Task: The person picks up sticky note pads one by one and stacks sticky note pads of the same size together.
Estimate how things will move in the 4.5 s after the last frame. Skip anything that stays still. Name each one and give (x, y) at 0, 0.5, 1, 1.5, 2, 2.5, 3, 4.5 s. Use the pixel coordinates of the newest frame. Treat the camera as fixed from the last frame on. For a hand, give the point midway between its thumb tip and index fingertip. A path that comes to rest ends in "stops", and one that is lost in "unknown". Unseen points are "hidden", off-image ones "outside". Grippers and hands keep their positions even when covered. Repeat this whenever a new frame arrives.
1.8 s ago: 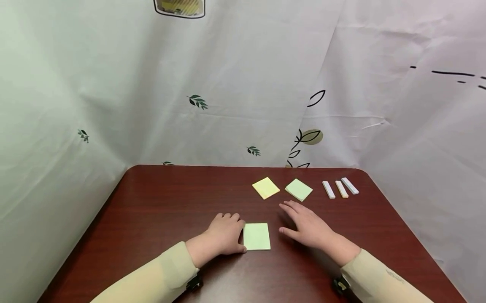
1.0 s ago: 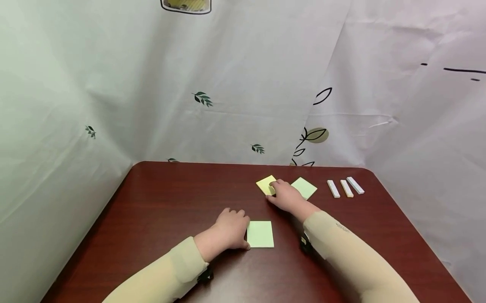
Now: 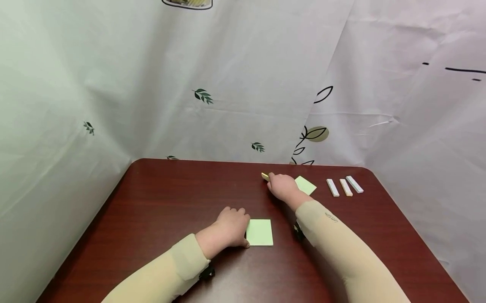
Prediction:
yellow square sticky note pad: (267, 178) (267, 178) (274, 192) (289, 215) (290, 232) stops
right hand: (269, 184) (270, 183) (276, 187) (287, 210) (292, 230) (292, 228) (292, 228) (294, 233)

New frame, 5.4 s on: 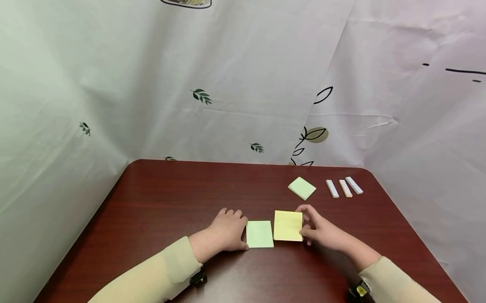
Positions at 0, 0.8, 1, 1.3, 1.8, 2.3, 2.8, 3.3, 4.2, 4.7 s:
yellow square sticky note pad: (289, 226) (266, 233) (265, 233) (264, 233) (264, 233) stops
right hand: (294, 225) (270, 231) (267, 231) (266, 231) (266, 231) (264, 230) (262, 230) (261, 230) (261, 230) (263, 227)

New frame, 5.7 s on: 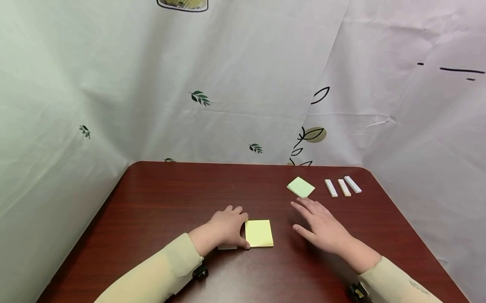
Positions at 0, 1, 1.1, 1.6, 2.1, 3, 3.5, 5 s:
green square sticky note pad: (300, 187) (300, 187) (300, 187) (298, 187) (298, 188) (300, 188) (301, 194) (291, 233)
right hand: (291, 217) (288, 194) (289, 190) (296, 182) (298, 187) (302, 181) (302, 187) (284, 228)

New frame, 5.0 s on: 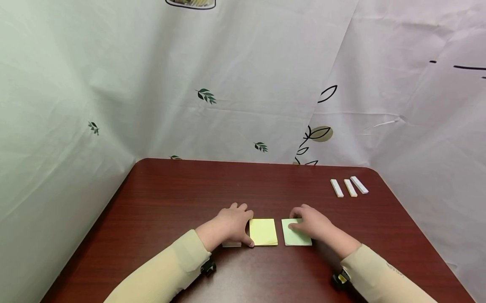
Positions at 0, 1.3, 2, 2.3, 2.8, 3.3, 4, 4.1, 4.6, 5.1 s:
green square sticky note pad: (296, 232) (296, 231) (298, 233) (292, 225) (275, 228) (271, 231) (267, 231) stops
right hand: (289, 227) (300, 234) (303, 227) (297, 220) (279, 222) (275, 224) (269, 226) stops

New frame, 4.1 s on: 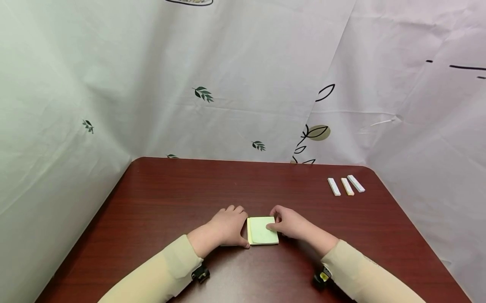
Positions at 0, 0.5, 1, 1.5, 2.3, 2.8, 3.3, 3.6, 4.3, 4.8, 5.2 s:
narrow pale green sticky note pad: (334, 187) (334, 187) (334, 187) (334, 187) (334, 187) (334, 187) (334, 187) (334, 187) hidden hidden (320, 189)
left hand: (245, 236) (243, 237) (248, 235) (248, 234) (249, 224) (232, 218) (221, 226) (218, 229) (212, 234) unknown
right hand: (266, 225) (263, 226) (264, 226) (264, 226) (265, 222) (279, 214) (288, 212) (299, 197) (329, 181) (328, 181) (319, 190)

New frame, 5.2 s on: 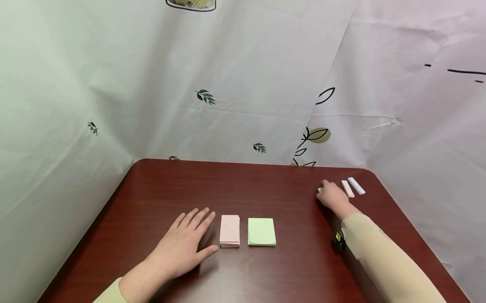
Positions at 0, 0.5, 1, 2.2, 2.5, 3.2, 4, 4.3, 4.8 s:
narrow pale green sticky note pad: (320, 191) (304, 220) (292, 233) (288, 223) (290, 221) (290, 230) stops
right hand: (320, 192) (300, 213) (286, 227) (291, 229) (292, 227) (287, 226) (285, 227) (288, 220) (311, 216)

